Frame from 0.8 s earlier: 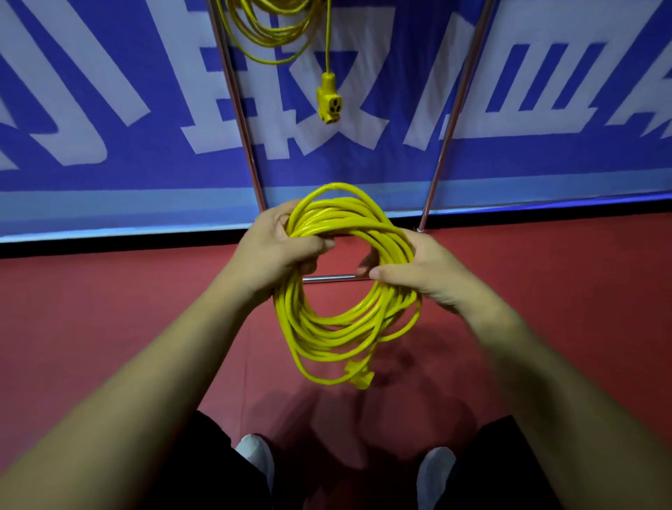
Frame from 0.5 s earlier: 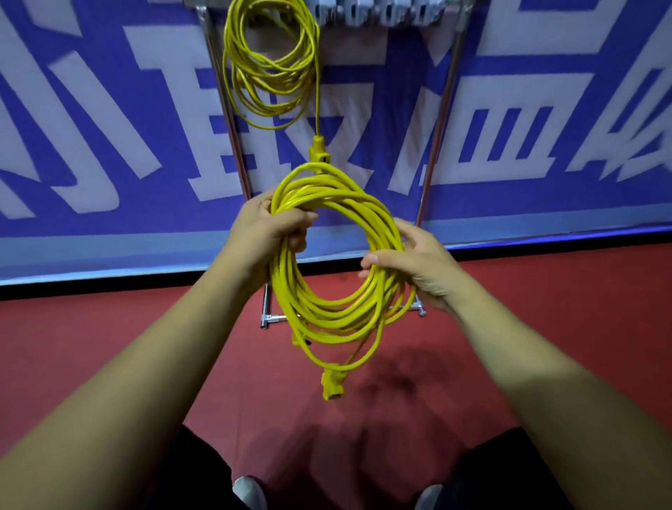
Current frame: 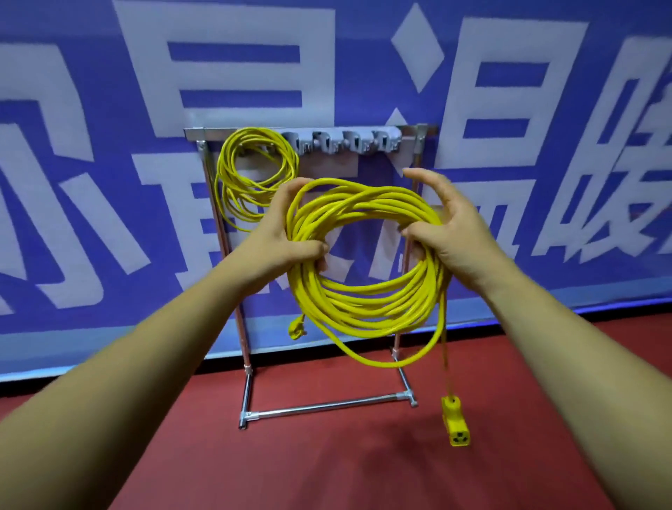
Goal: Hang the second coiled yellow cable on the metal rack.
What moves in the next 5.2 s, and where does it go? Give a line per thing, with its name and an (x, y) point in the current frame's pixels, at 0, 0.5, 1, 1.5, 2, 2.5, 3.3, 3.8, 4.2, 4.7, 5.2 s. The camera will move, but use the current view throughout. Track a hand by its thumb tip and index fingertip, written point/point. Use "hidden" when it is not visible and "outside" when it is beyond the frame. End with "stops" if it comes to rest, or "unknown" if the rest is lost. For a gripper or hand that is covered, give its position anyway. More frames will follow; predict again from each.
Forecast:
coiled yellow extension cable: (365, 265) (378, 210) (369, 166) (359, 162) (356, 168) (352, 170) (353, 167) (355, 165) (356, 157) (357, 152) (357, 151)
left hand: (325, 250)/(317, 189) (351, 188)/(340, 164) (344, 148)/(345, 123) (345, 143)/(339, 126) (340, 150)/(335, 138) (344, 136)/(339, 132) (339, 135)/(336, 129) (340, 142)/(338, 135) (339, 143)/(338, 130) (334, 144)/(333, 134) (333, 138)/(330, 142)
right hand: (406, 232)/(401, 175) (405, 175)/(392, 142) (390, 139)/(386, 113) (385, 138)/(376, 119) (378, 148)/(371, 126) (371, 140)/(377, 123) (374, 146)/(374, 123) (373, 143)/(373, 130) (376, 146)/(375, 138) stops

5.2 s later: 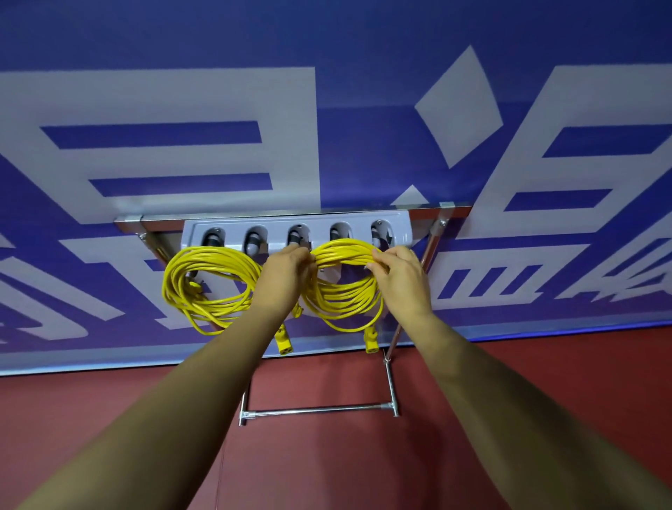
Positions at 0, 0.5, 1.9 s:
right hand: (370, 263)/(373, 252) (370, 260)/(373, 252) (393, 274)/(385, 266)

